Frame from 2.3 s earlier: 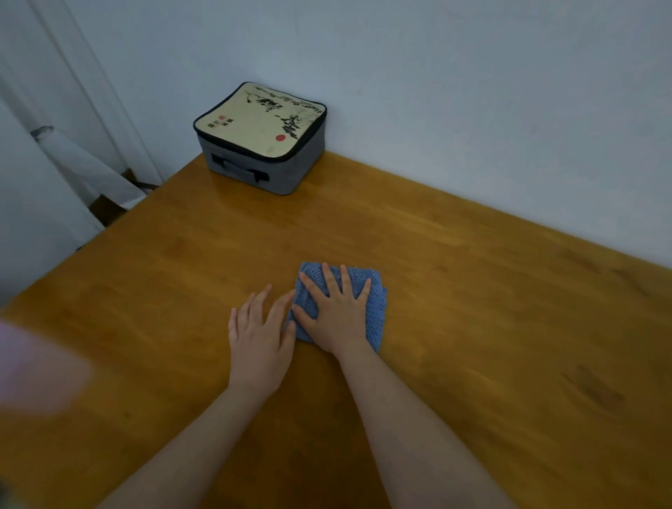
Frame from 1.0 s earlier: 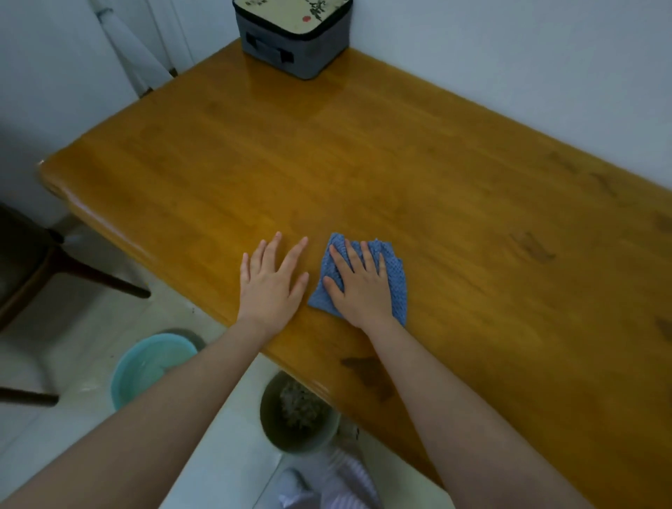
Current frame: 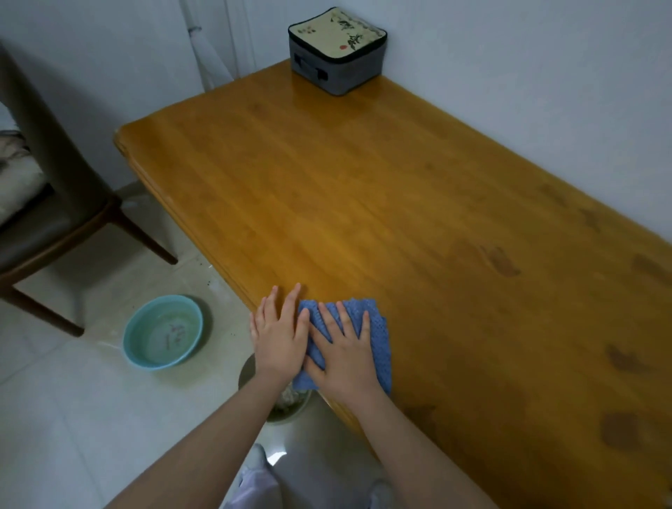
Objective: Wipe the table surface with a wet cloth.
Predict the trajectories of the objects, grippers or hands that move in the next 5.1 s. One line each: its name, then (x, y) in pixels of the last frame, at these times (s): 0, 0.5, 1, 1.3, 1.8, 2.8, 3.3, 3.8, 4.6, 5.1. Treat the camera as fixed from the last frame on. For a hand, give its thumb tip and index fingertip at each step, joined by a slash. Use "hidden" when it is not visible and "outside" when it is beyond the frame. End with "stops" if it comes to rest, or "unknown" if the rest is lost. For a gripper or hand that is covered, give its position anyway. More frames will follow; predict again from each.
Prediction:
blue cloth: (344, 345) (408, 356) (408, 398) (432, 431) (452, 397) (463, 447) (489, 435) (518, 339) (494, 272) (513, 251)
left hand: (303, 308)/(297, 285) (342, 349)/(328, 320) (336, 386)/(323, 352) (356, 396)/(344, 358) (390, 377)/(381, 342) (420, 419)/(400, 384) (453, 429)/(430, 391) (485, 364)/(455, 335) (487, 347)/(448, 323) (479, 328)/(453, 301)
right hand: (301, 352)/(307, 314) (375, 357)/(367, 326) (373, 400)/(364, 364) (389, 437)/(388, 394) (412, 403)/(410, 362) (424, 477)/(412, 421) (454, 466)/(436, 414) (492, 358)/(472, 322) (469, 280)/(459, 251) (487, 254)/(483, 229)

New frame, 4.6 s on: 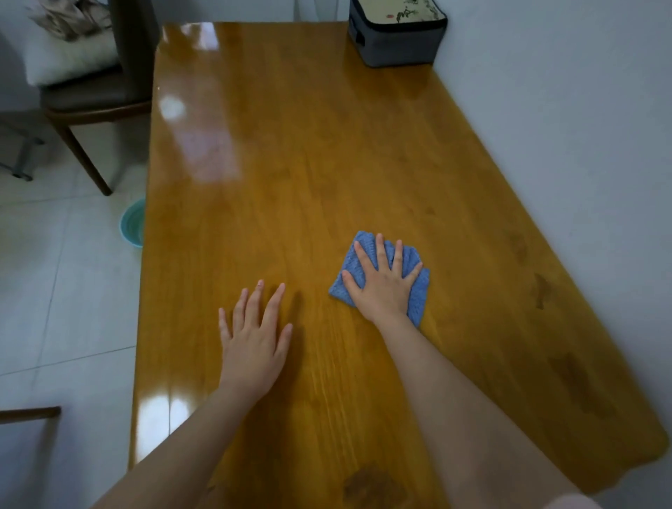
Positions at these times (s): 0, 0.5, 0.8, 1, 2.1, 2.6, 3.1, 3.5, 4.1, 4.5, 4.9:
blue cloth: (381, 278) (419, 272) (394, 294) (366, 317) (505, 284) (535, 281) (517, 247) (499, 214) (504, 222) (518, 271) (547, 320)
left hand: (289, 322)/(279, 286) (294, 301)/(288, 264) (293, 297)/(288, 260) (298, 305)/(293, 269) (425, 302)/(411, 268) (462, 291)/(453, 257) (468, 259)/(466, 228) (460, 243)/(456, 212) (453, 247)/(447, 217) (471, 265)/(464, 233) (502, 301)/(492, 266)
right hand: (345, 270)/(361, 241) (386, 259)/(405, 236) (360, 280)/(379, 253) (327, 319)/(338, 287) (468, 290)/(470, 258) (497, 283)/(502, 253) (485, 251)/(489, 222) (472, 217)/(476, 191) (478, 225)/(474, 202) (492, 275)/(483, 249) (519, 327)/(506, 298)

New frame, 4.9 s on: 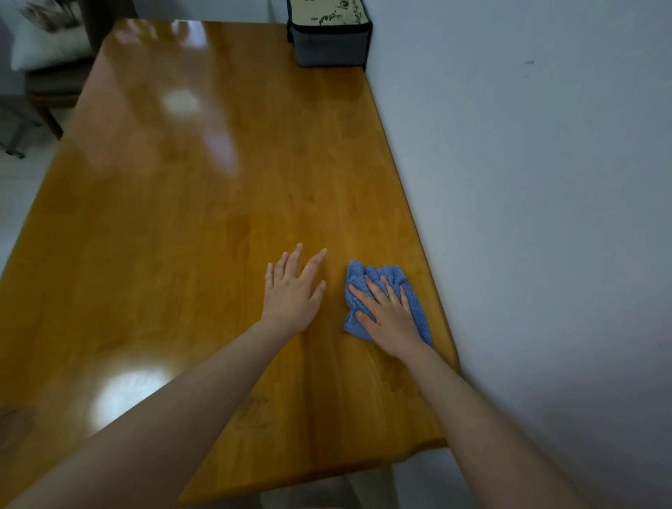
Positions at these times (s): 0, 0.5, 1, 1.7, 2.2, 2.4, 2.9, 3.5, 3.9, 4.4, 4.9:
blue cloth: (384, 304) (395, 306) (407, 364) (409, 379) (413, 388) (416, 392) (408, 364) (333, 387) (395, 362) (413, 352) (385, 377)
left hand: (323, 278)/(321, 245) (327, 302)/(327, 270) (339, 330)/(340, 294) (342, 343)/(343, 304) (336, 346)/(335, 307) (330, 347)/(327, 309) (318, 353)/(316, 313) (230, 362)/(231, 320) (254, 350)/(251, 308) (290, 344)/(286, 303) (252, 362)/(245, 318)
right hand: (357, 308)/(352, 281) (370, 306)/(364, 286) (374, 366)/(372, 334) (377, 368)/(384, 334) (377, 390)/(385, 353) (380, 393)/(389, 356) (373, 360)/(383, 327) (295, 387)/(312, 349) (362, 356)/(380, 324) (380, 346)/(396, 313) (352, 365)/(375, 335)

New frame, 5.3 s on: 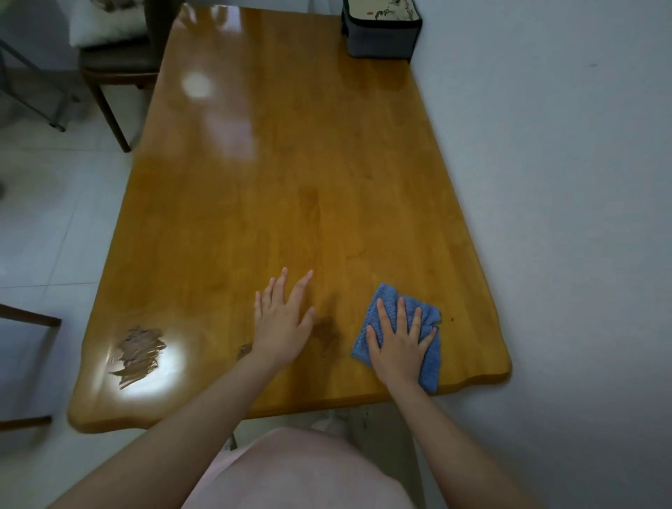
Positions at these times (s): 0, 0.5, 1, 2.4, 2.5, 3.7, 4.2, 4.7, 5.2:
blue cloth: (400, 336) (331, 344) (294, 342) (479, 337) (478, 337) (319, 352) (215, 359) (195, 359) (190, 361)
left hand: (311, 303)/(308, 268) (238, 314)/(237, 278) (230, 324)/(230, 288) (388, 296)/(384, 264) (386, 295)/(381, 263) (216, 316)/(211, 281) (116, 330)/(112, 297) (87, 346)/(78, 312) (84, 361)/(75, 328)
right hand: (371, 326)/(384, 302) (301, 338)/(316, 312) (262, 345)/(274, 314) (451, 331)/(458, 305) (451, 331)/(459, 306) (286, 356)/(296, 322) (177, 365)/(195, 329) (158, 366)/(173, 328) (148, 368)/(167, 330)

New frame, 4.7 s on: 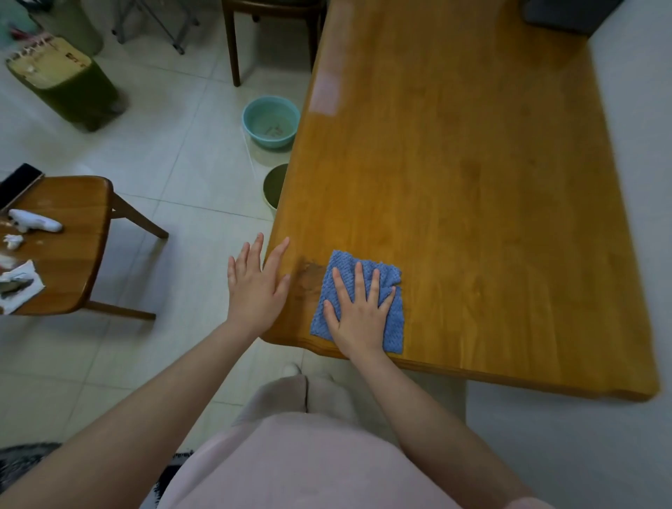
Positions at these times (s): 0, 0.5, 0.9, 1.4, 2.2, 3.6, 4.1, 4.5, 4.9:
blue cloth: (359, 302) (357, 303) (326, 295) (335, 265) (306, 292) (303, 140) (231, 38) (226, 23) (231, 9)
left hand: (288, 268)/(282, 236) (280, 280)/(273, 250) (245, 263)/(245, 230) (236, 247)/(241, 214) (218, 245)/(224, 210) (198, 128)/(215, 106) (199, 68)/(202, 47) (208, 40)/(222, 41) (218, 6)/(234, 8)
right hand: (328, 300)/(340, 270) (322, 300)/(335, 270) (291, 284)/(310, 260) (310, 252)/(322, 231) (273, 282)/(295, 260) (284, 130)/(296, 110) (229, 32)/(239, 24) (231, 7)/(239, 6) (243, 3)/(248, 8)

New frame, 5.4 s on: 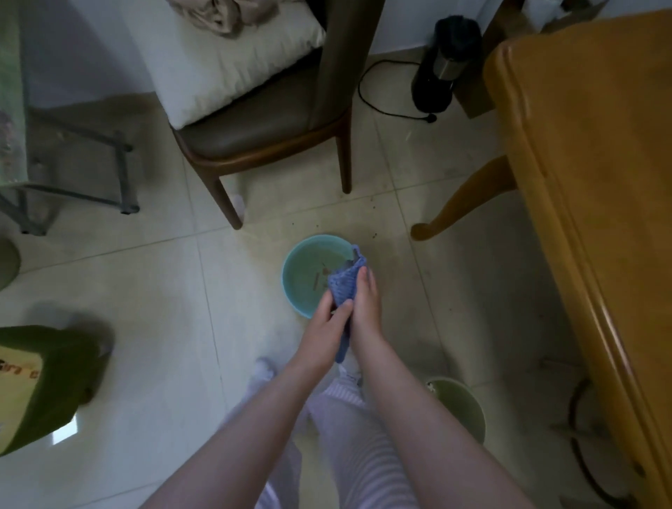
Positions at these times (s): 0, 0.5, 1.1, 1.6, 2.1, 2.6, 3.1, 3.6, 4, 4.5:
blue cloth: (345, 291) (335, 282) (323, 267) (324, 271) (324, 277) (319, 284) (327, 277) (313, 282) (320, 278) (319, 277)
left hand: (349, 305)/(354, 281) (323, 278)/(328, 271) (312, 270)/(308, 256) (317, 278)/(321, 268) (309, 274)/(310, 268) (319, 265)/(324, 275) (323, 263)/(326, 268) (310, 263)/(319, 270) (324, 265)/(328, 270) (314, 269)/(315, 272)
right hand: (360, 273)/(351, 267) (347, 269)/(349, 267) (318, 275)/(333, 263) (323, 277)/(331, 264) (329, 275)/(340, 267) (319, 266)/(316, 278) (344, 262)/(340, 268) (315, 274)/(315, 277) (330, 262)/(327, 272) (325, 279)/(324, 276)

